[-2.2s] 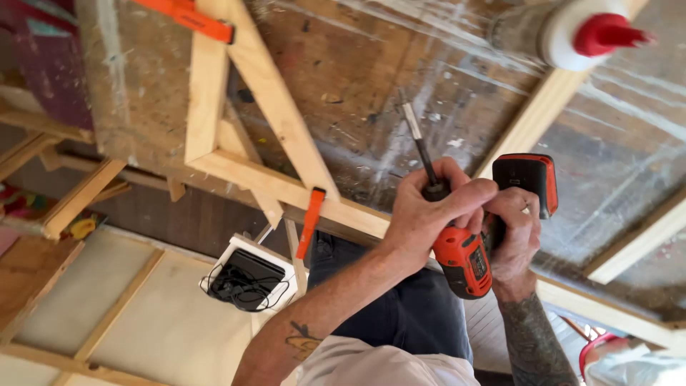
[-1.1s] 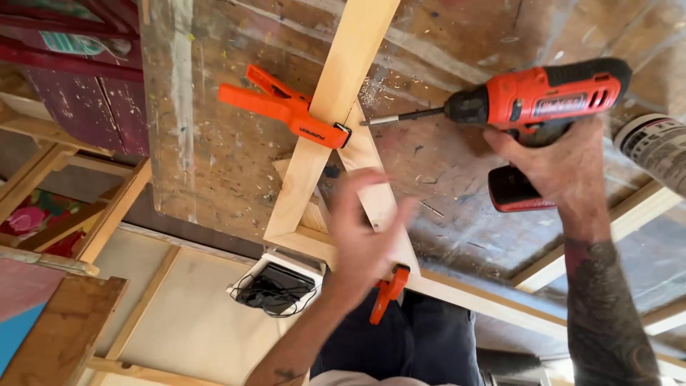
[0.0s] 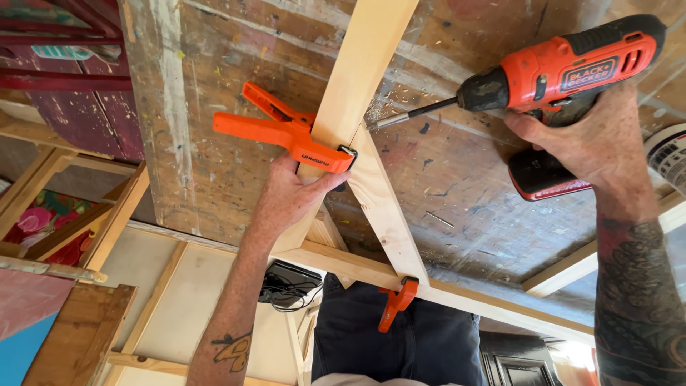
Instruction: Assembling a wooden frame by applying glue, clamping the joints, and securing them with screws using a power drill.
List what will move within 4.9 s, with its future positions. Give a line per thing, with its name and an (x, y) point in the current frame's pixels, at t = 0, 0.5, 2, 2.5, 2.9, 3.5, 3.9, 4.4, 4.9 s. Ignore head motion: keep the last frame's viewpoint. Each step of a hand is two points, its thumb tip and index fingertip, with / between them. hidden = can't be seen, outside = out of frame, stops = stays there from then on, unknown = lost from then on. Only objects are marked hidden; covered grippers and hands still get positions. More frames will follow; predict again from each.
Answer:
orange and black cordless drill: (563, 88) (562, 80) (562, 63) (563, 58) (561, 63) (563, 62) (560, 60) (615, 178) (554, 296)
left hand: (347, 174)/(338, 161) (345, 173)/(341, 161) (347, 169)/(342, 165) (347, 168)/(343, 159) (348, 169)/(341, 162) (348, 169)/(344, 159) (347, 166)/(342, 163) (323, 185)/(285, 153) (387, 301)/(380, 293)
right hand: (512, 112)/(547, 82) (509, 109)/(536, 94) (524, 88)/(543, 74) (526, 86)/(544, 70) (525, 90)/(545, 80) (524, 81)/(551, 78) (519, 81)/(545, 65) (550, 184)/(578, 183) (523, 305)/(535, 302)

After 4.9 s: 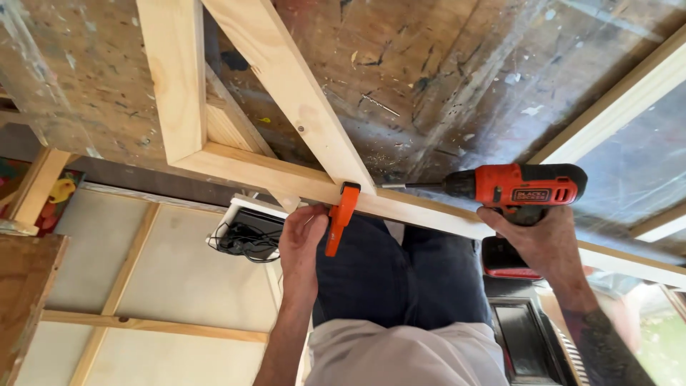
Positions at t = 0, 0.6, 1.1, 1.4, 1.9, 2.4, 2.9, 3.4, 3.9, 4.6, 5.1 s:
orange and black cordless drill: (519, 195) (527, 198) (522, 184) (516, 183) (515, 164) (515, 160) stops
left hand: (322, 218)/(316, 211) (331, 186)/(330, 177) (332, 181)/(321, 168) (331, 181)/(321, 167) (331, 183)/(324, 167) stops
right hand: (483, 210)/(497, 206) (513, 228)/(499, 208) (500, 205)/(484, 194) (495, 206)/(484, 195) (498, 192)/(482, 195) (492, 187)/(492, 191) (490, 185)/(494, 185) (492, 184)/(502, 184) stops

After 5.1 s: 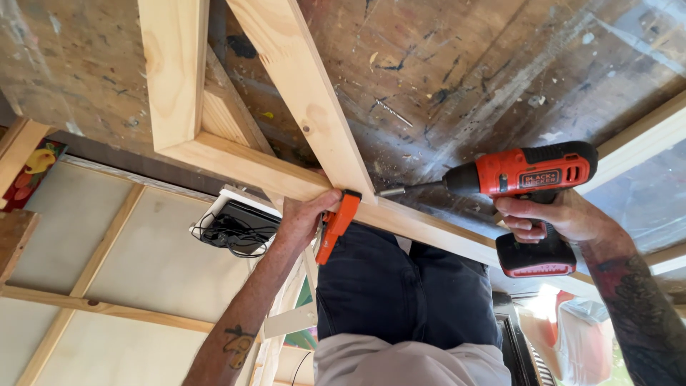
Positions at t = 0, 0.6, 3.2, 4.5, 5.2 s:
orange and black cordless drill: (527, 184) (530, 197) outside stops
left hand: (336, 194)/(330, 173) (333, 184)/(328, 160) outside outside outside
right hand: (502, 209)/(509, 208) (498, 222)/(484, 221) (638, 383)/(646, 384) stops

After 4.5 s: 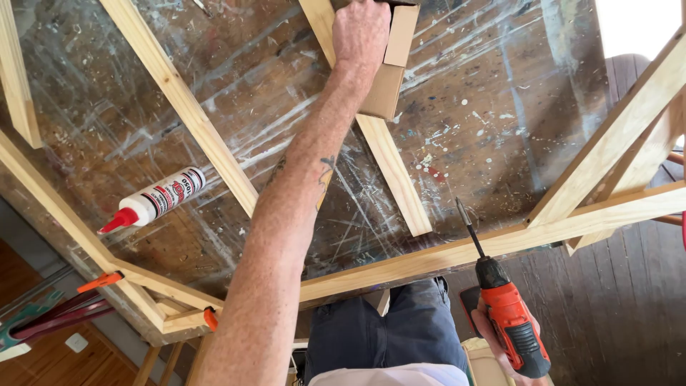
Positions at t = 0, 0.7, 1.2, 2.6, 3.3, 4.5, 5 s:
orange and black cordless drill: (508, 316) (508, 320) (462, 303) (140, 221) (123, 195) (134, 183) (137, 181)
small dark screw: hidden hidden hidden (108, 265) (103, 261) (156, 246) (160, 244)
left hand: (370, 19)/(370, 22) (383, 19)/(381, 2) (294, 143)/(293, 142) (109, 261)/(109, 254) (106, 256)/(103, 250) (125, 280)/(132, 274) (126, 280)/(133, 273)
right hand: (477, 315)/(485, 311) (479, 317)/(485, 312) (429, 301)/(432, 304) (146, 235)/(149, 232) (132, 208)/(130, 203) (143, 194)/(137, 188) (147, 190)/(140, 186)

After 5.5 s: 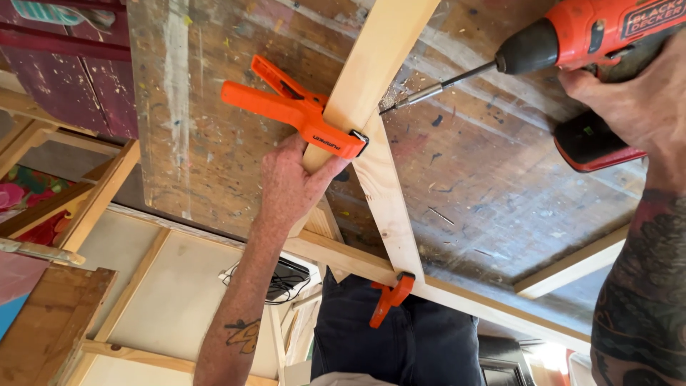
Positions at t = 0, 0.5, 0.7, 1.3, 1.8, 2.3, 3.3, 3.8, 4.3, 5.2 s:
orange and black cordless drill: (613, 39) (611, 35) (613, 32) (602, 39) (586, 298) (558, 339) (579, 353) (604, 319) (582, 294) (570, 270)
small dark screw: hidden hidden hidden hidden (384, 255) (444, 304) (458, 317) (459, 306) (443, 276) (433, 266)
left hand: (353, 157)/(327, 136) (351, 157)/(328, 127) (352, 156)/(329, 128) (351, 155)/(328, 132) (388, 262)/(397, 257) (449, 310)/(450, 298) (460, 314)/(450, 311) (470, 312)/(476, 303) (451, 276)/(451, 273) (383, 292)/(380, 284)
right hand: (570, 59)/(604, 56) (561, 61)/(605, 42) (565, 50)/(589, 48) (552, 50)/(606, 27) (546, 303)/(568, 288) (529, 345)/(545, 341) (544, 354)/(556, 350) (569, 330)/(586, 309) (550, 302)/(560, 292) (540, 284)/(559, 283)

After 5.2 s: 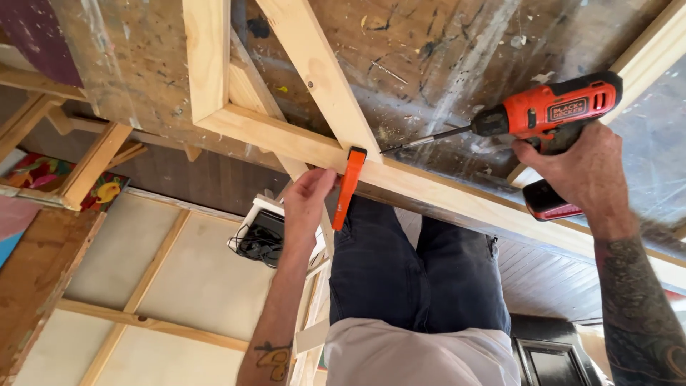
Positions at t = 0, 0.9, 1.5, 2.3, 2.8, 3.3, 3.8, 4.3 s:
orange and black cordless drill: (553, 118) (550, 115) (537, 119) (528, 116) (524, 114) (527, 117) (522, 115) (521, 119)
left hand: (329, 176)/(330, 173) (330, 165)/(332, 164) (330, 164)/(332, 165) (331, 165)/(331, 159) (331, 164)/(332, 160) (332, 164)/(332, 161) (331, 164)/(332, 165) (325, 168)/(327, 169)
right hand: (517, 144)/(543, 142) (521, 137)/(547, 146) (507, 142)/(531, 145) (498, 138)/(522, 138) (495, 140)/(521, 135) (497, 137)/(520, 136) (492, 136)/(523, 137) (495, 147)/(519, 132)

